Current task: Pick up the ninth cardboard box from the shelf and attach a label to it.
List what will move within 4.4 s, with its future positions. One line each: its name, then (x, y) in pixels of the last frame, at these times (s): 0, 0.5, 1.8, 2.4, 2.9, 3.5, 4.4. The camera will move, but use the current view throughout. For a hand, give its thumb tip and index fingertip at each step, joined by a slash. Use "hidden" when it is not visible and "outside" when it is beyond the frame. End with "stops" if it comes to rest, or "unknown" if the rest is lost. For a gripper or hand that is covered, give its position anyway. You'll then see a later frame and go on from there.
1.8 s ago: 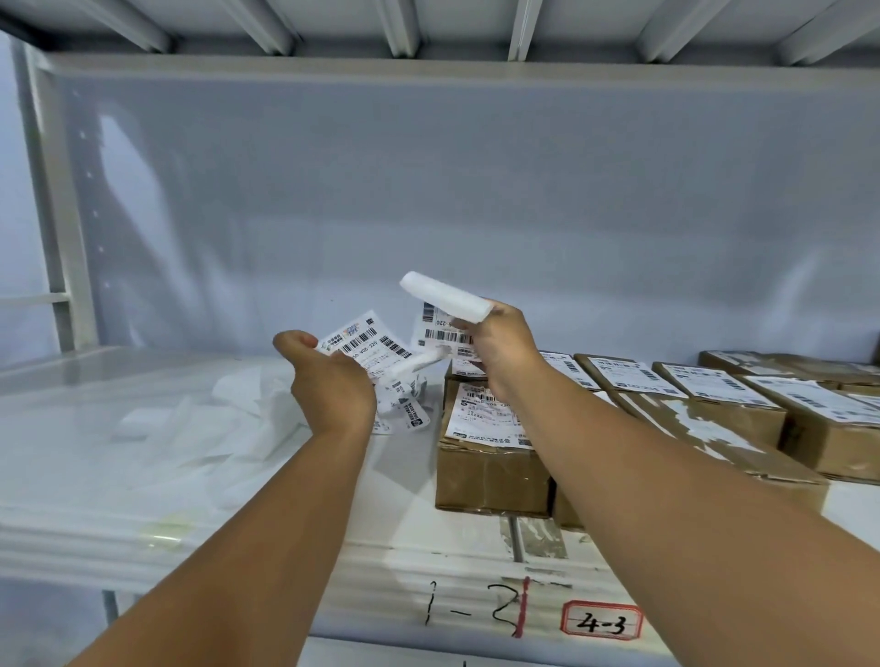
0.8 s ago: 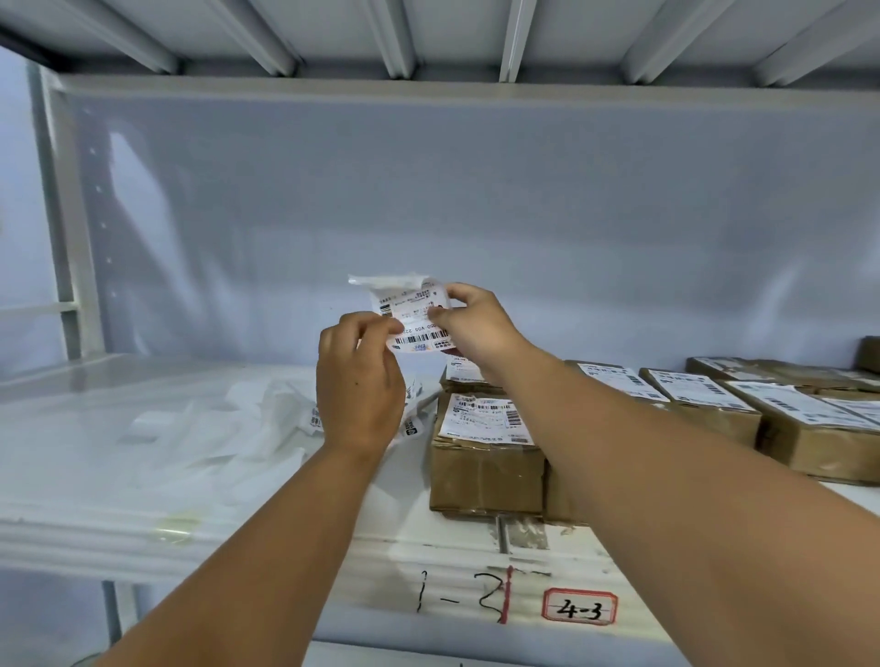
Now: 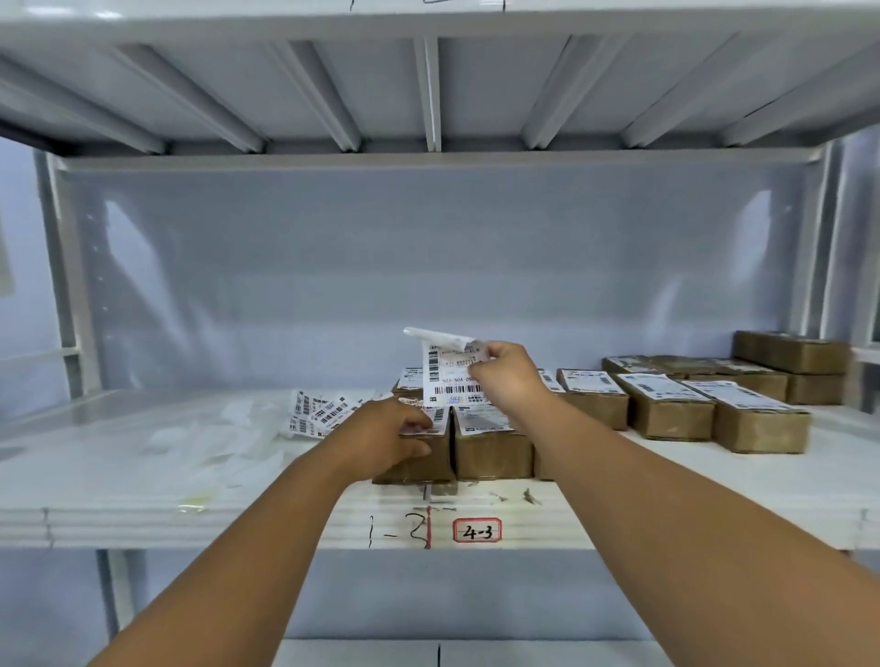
white shipping label: (451, 367) (493, 402) (556, 324) (487, 344) (388, 351) (446, 357) (568, 362)
translucent label backing sheet: hidden hidden (403, 366) (246, 376) (237, 409) (225, 428) hidden
left hand: (429, 448)/(431, 423) (469, 361)/(475, 357) (358, 407)/(366, 371) (280, 436)/(264, 384) (256, 435)/(251, 404) (428, 366)/(447, 362) (564, 387)/(574, 371)
right hand: (475, 367)/(460, 349) (507, 394)/(494, 394) (601, 338)/(610, 342) (490, 364)/(498, 368) (410, 378)/(405, 376) (454, 387)/(437, 363) (595, 375)/(584, 364)

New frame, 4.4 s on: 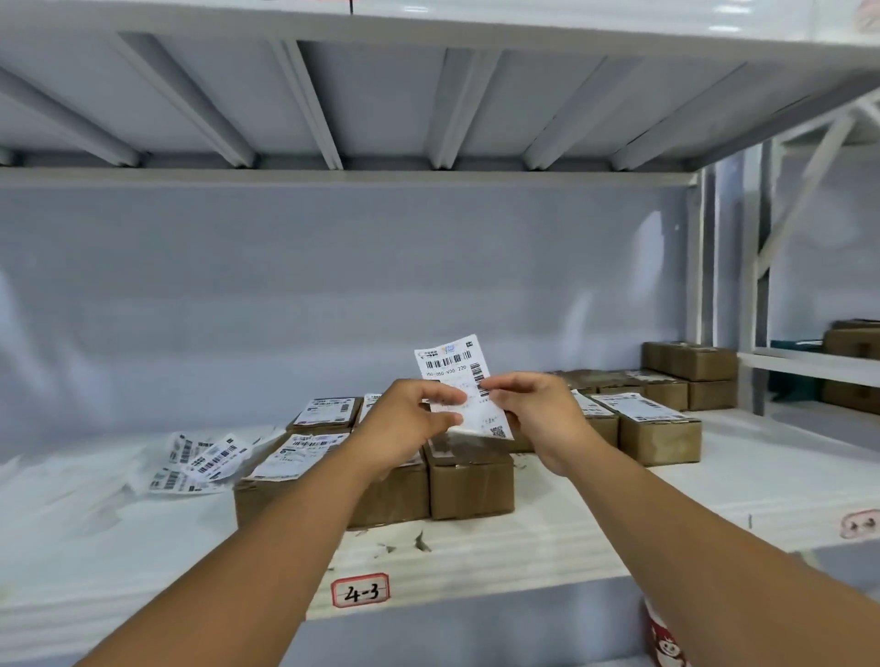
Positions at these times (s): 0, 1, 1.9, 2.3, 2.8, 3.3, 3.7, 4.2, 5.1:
white shipping label: (463, 386) (459, 416) (463, 419) (460, 400) (464, 414) (463, 418) (464, 421) (465, 424) (475, 425)
left hand: (460, 414)/(470, 395) (464, 452)/(467, 418) (441, 421)/(466, 396) (437, 415)/(457, 389) (448, 433)/(462, 403) (450, 447)/(464, 411) (448, 452)/(464, 413) (448, 456)/(464, 415) (465, 463)/(487, 418)
right hand: (493, 398)/(479, 387) (477, 430)/(473, 415) (490, 423)/(471, 400) (495, 396)/(485, 378) (481, 424)/(499, 417) (484, 444)/(475, 445) (484, 447)/(476, 450) (482, 456)/(475, 459) (479, 454)/(465, 446)

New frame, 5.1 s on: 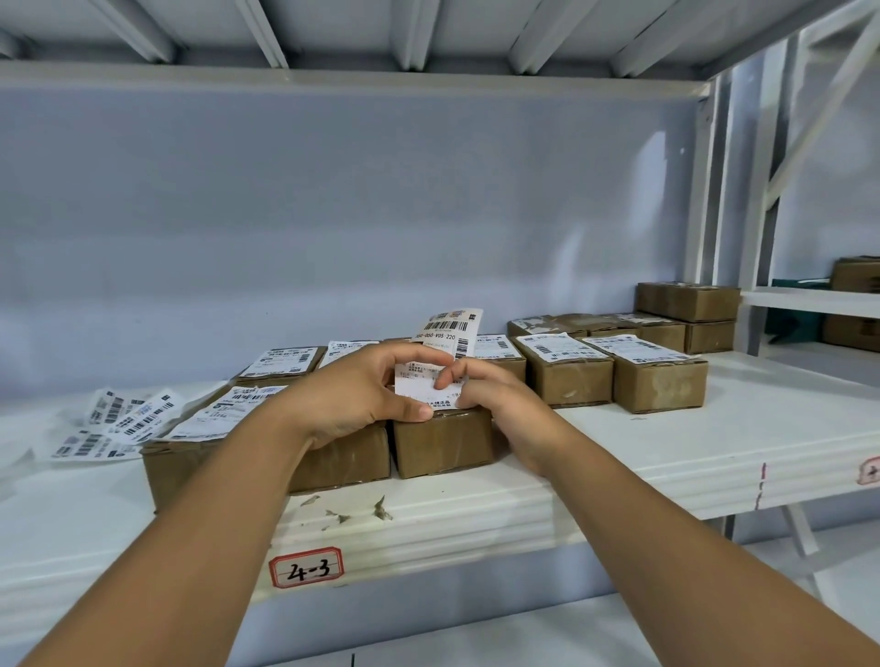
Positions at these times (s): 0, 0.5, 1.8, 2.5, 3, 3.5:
white shipping label: (439, 362) (430, 363) (433, 369) (441, 385) (394, 372) (394, 372)
left hand: (437, 414)/(462, 361) (439, 386)/(449, 359) (439, 398)/(464, 401) (433, 389)/(460, 380) (458, 386)/(459, 379) (482, 379)/(465, 377)
right hand: (454, 403)/(436, 394) (454, 403)/(440, 395) (461, 386)/(456, 378) (463, 380)/(447, 373) (460, 380)/(463, 356) (472, 387)/(457, 375)

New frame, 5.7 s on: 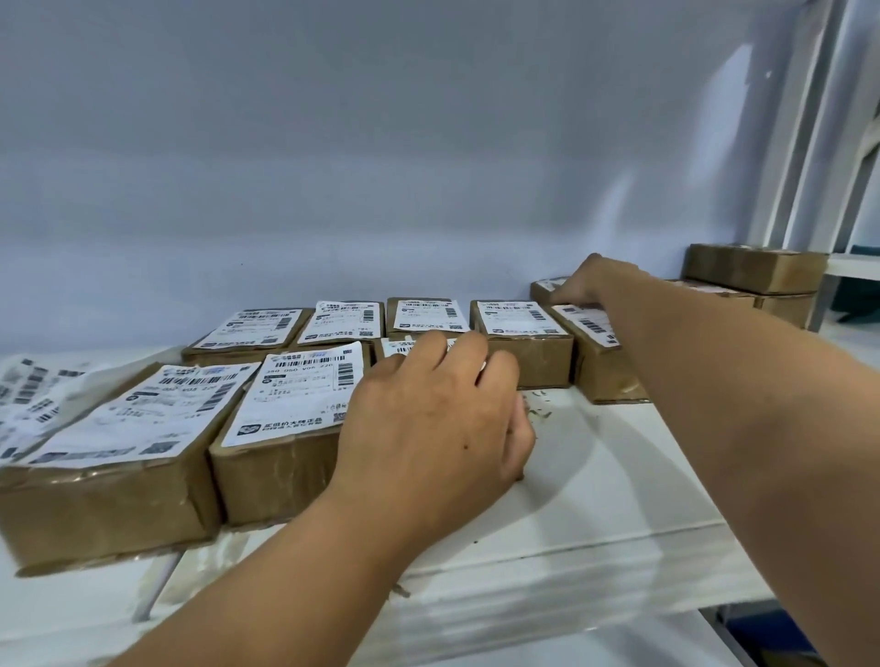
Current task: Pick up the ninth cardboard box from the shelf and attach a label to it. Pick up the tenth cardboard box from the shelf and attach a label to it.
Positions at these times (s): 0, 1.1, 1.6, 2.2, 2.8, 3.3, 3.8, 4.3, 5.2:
white shipping label: (55, 406) (55, 406) (55, 406) (55, 406) (55, 406) (55, 406) (55, 406) (22, 354) outside
small brown cardboard box: (567, 294) (595, 243) (612, 407) (564, 415) (558, 406) (586, 406) stops
left hand: (500, 380)/(475, 399) (515, 421)/(485, 389) (504, 460)/(507, 362) (514, 472)/(518, 367) (500, 449)/(519, 373) outside (72, 398)/(59, 410) (15, 422)/(41, 419) outside
right hand: (546, 310)/(574, 298) (620, 214)/(637, 204) (649, 394)/(673, 375) (576, 402)/(569, 373) (589, 418)/(583, 368) (369, 434)/(344, 378) (14, 402)/(51, 391) (9, 423)/outside outside/(44, 304)

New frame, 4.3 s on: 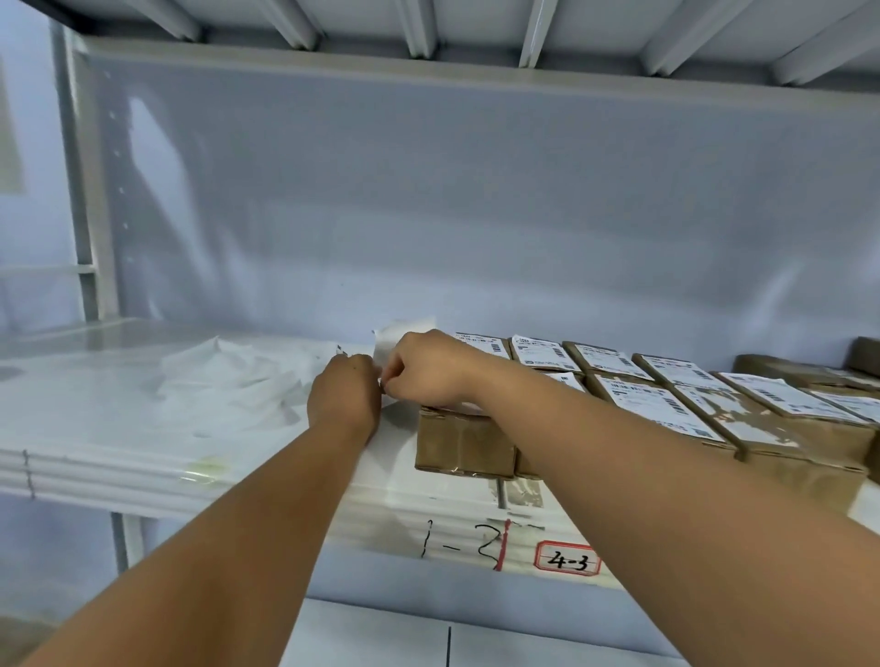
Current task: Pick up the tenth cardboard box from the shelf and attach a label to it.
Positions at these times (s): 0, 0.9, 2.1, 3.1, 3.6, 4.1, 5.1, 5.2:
white shipping label: (399, 344) (401, 282) (622, 332) (704, 235) (741, 297) (769, 273) (495, 308) (467, 308)
translucent label backing sheet: hidden hidden (659, 338) (704, 386) (700, 444) (693, 384) (271, 349) (254, 350)
left hand: (358, 383)/(365, 384) (359, 348)/(375, 299) (541, 319)/(538, 338) (609, 295)/(606, 307) (627, 356)/(659, 277) (611, 332)/(629, 274) (256, 374)/(275, 364) (248, 405)/(258, 374)
right hand: (397, 383)/(390, 400) (415, 278)/(410, 316) (614, 350)/(634, 338) (720, 292)/(657, 328) (628, 322)/(612, 321) (636, 316)/(624, 302) (478, 342)/(512, 314) (458, 346)/(491, 328)

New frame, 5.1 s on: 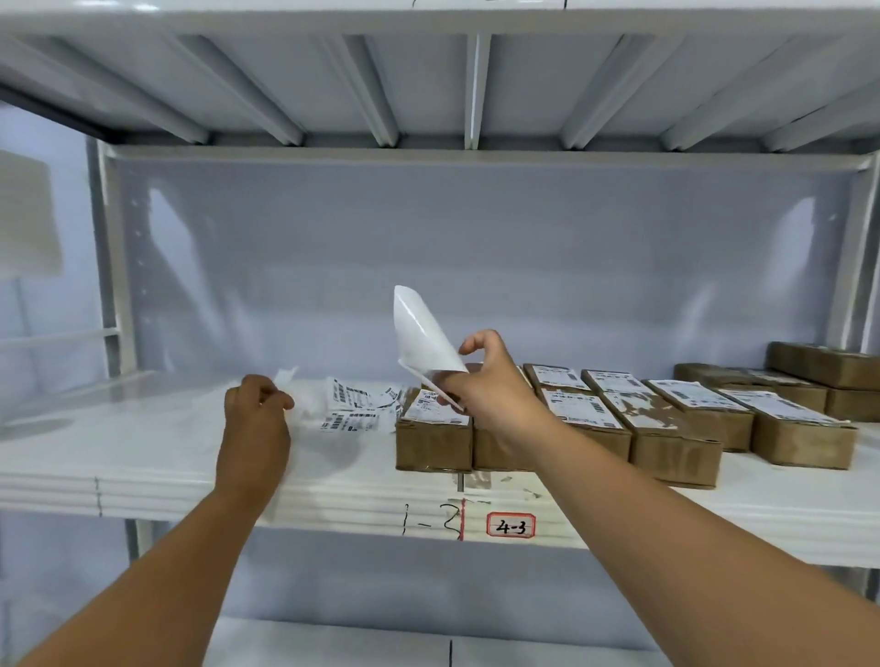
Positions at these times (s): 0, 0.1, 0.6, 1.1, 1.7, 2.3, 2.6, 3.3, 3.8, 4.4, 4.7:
white shipping label: (426, 347) (412, 347) (385, 385) (467, 374) (642, 374) (658, 374) (660, 390) (661, 394) (659, 394) (660, 382) (667, 384)
translucent label backing sheet: (282, 385) (268, 387) (265, 400) (282, 413) hidden hidden hidden hidden hidden hidden hidden
left hand: (270, 406)/(284, 397) (263, 432)/(270, 407) (293, 408)/(265, 379) (451, 379)/(458, 368) (626, 405)/(638, 370) (660, 402)/(655, 374) (663, 420)/(660, 393) (663, 428)/(654, 392) (664, 427)/(657, 390) (640, 406)/(660, 371) (643, 394)/(664, 375)
right hand: (429, 368)/(453, 347) (416, 373)/(439, 358) (407, 388)/(411, 395) (486, 366)/(474, 380) (663, 413)/(668, 392) (686, 401)/(666, 374) (682, 413)/(669, 389) (683, 425)/(672, 407) (685, 428)/(670, 411) (684, 413)/(672, 402) (694, 396)/(677, 401)

